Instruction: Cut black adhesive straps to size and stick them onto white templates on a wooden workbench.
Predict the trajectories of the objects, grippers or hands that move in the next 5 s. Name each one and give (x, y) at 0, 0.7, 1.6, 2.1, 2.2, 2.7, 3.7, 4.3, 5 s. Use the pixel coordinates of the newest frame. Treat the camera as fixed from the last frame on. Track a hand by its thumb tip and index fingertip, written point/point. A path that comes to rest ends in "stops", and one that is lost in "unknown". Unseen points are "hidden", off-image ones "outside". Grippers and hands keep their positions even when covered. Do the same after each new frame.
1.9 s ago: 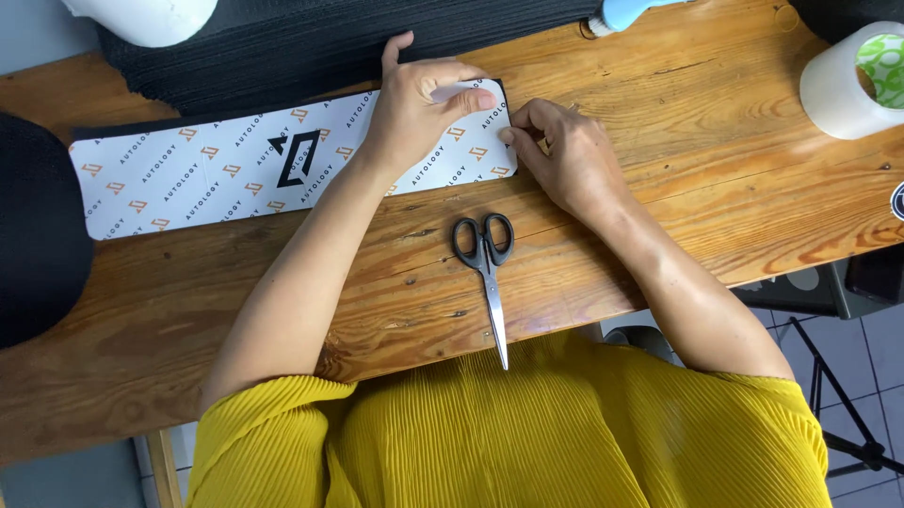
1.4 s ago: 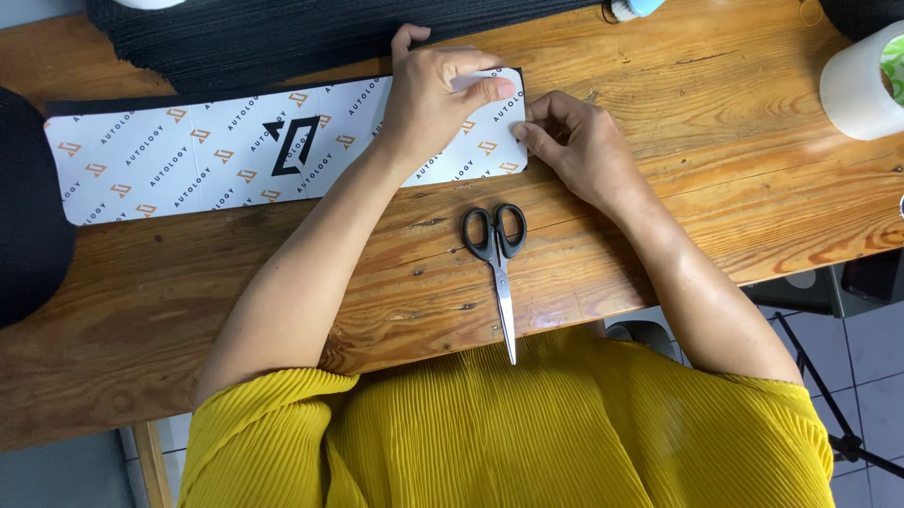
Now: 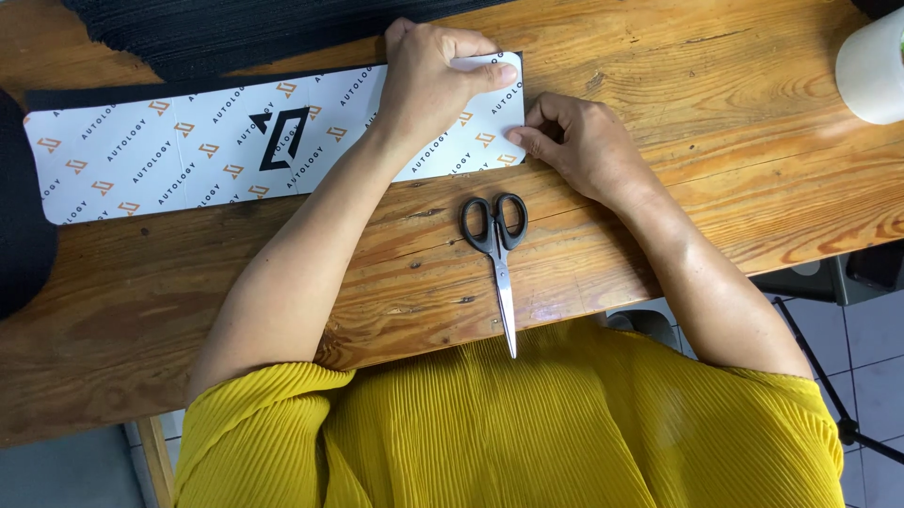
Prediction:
left hand: (515, 74)/(501, 52) (514, 73)/(500, 48) (485, 83)/(481, 74) (504, 65)/(489, 67) (503, 65)/(488, 70) (500, 69)/(488, 72) (507, 76)/(484, 82) (507, 72)/(488, 74) (504, 69)/(481, 76)
right hand: (511, 134)/(531, 139) (511, 134)/(533, 145) (513, 133)/(530, 147) (507, 145)/(531, 142) (507, 143)/(530, 144) (506, 132)/(519, 153) (507, 138)/(527, 153) (517, 94)/(521, 80) (514, 94)/(511, 107)

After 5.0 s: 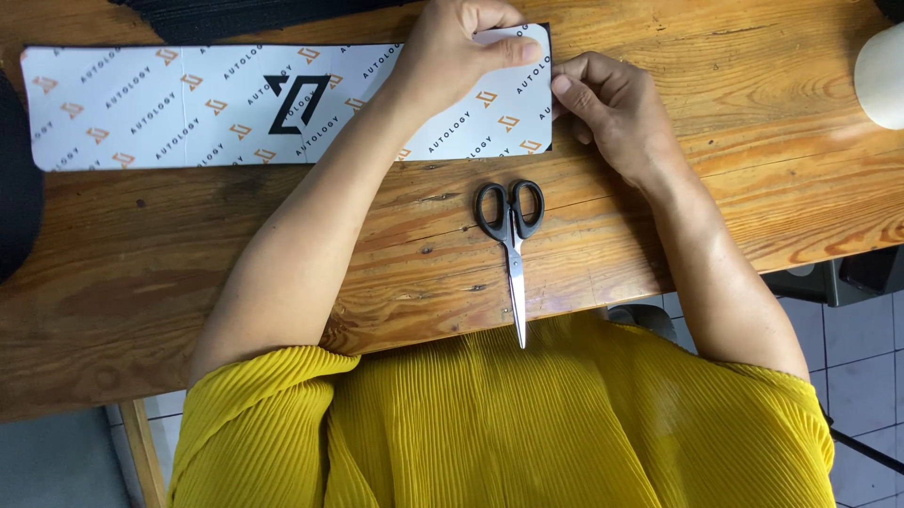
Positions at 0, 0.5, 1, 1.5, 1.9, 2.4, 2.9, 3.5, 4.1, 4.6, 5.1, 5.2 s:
black-handled scissors: (514, 250) (514, 250) (514, 250) (514, 250) (514, 250) (514, 250) (510, 256) (638, 179) (608, 121) (577, 111) (571, 106) (569, 107)
left hand: (543, 52)/(518, 58) (537, 55)/(527, 61) (539, 53)/(517, 63) (540, 56)/(527, 52) (541, 46)/(518, 42) (541, 46)/(524, 51) (533, 53)/(512, 58) (539, 54)/(481, 54) (543, 48)/(526, 56) (534, 29)/(525, 37) (539, 23)/(479, 43) (538, 26)/(493, 46)
right hand: (553, 79)/(547, 93) (547, 95)/(547, 90) (552, 107)/(547, 96) (529, 139)/(556, 155) (535, 134)/(560, 143) (541, 131)/(570, 122) (543, 230)/(485, 222) (650, 191)/(639, 171) (578, 174)/(591, 172) (556, 170)/(581, 162) (541, 164)/(576, 158) (542, 167)/(581, 158)

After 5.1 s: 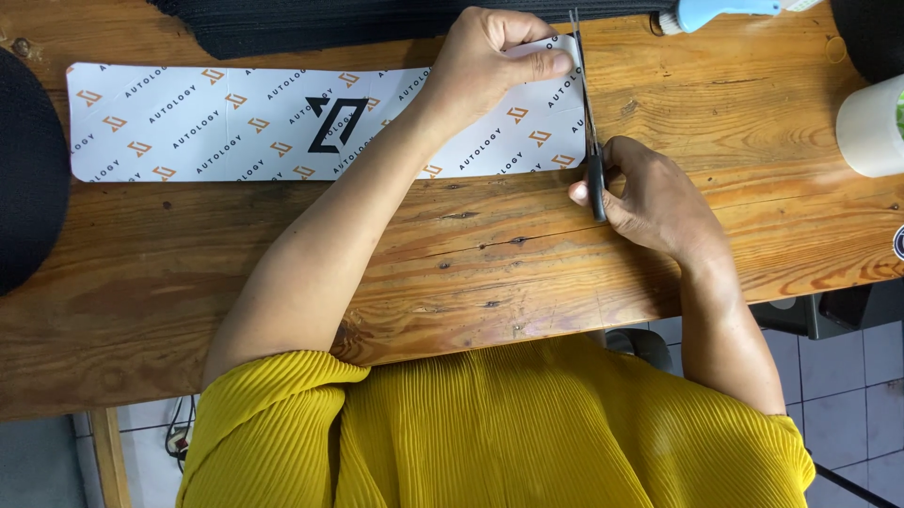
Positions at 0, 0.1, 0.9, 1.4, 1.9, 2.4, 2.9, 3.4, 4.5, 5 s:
left hand: (576, 59)/(519, 73) (575, 62)/(532, 77) (575, 61)/(549, 75) (572, 64)/(574, 60) (571, 66)/(576, 59) (573, 75)/(579, 65) (571, 71)/(574, 68) (571, 76)/(578, 66) (574, 80)/(579, 63) (576, 86)/(583, 74)

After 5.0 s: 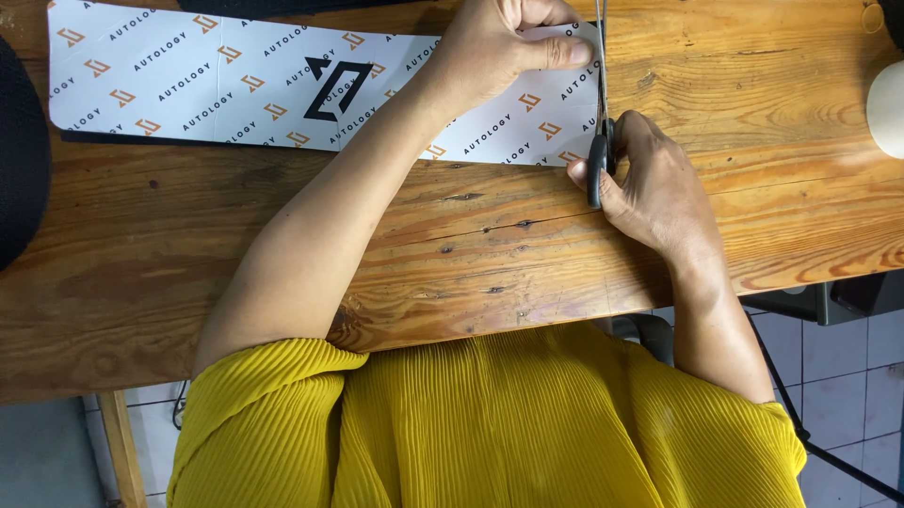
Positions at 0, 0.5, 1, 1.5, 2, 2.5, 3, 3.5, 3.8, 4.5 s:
black-handled scissors: (602, 111) (599, 111) (598, 107) (600, 103) stops
left hand: (592, 57)/(600, 43) (588, 57)/(596, 41) (587, 60)/(596, 47) (585, 62)/(593, 48) (588, 66)/(595, 56) (586, 69)/(587, 63) (585, 70)/(585, 66) (586, 69)/(575, 68) (585, 71)/(581, 70) (587, 72)/(540, 75)
right hand: (578, 164)/(615, 161) (573, 165)/(613, 162) (572, 162)/(615, 159) (570, 161)/(620, 156) (572, 162)/(622, 152) (573, 157)/(618, 148) (569, 156)/(619, 149) (572, 153)/(620, 141) (570, 156)/(622, 145) (574, 153)/(611, 153)

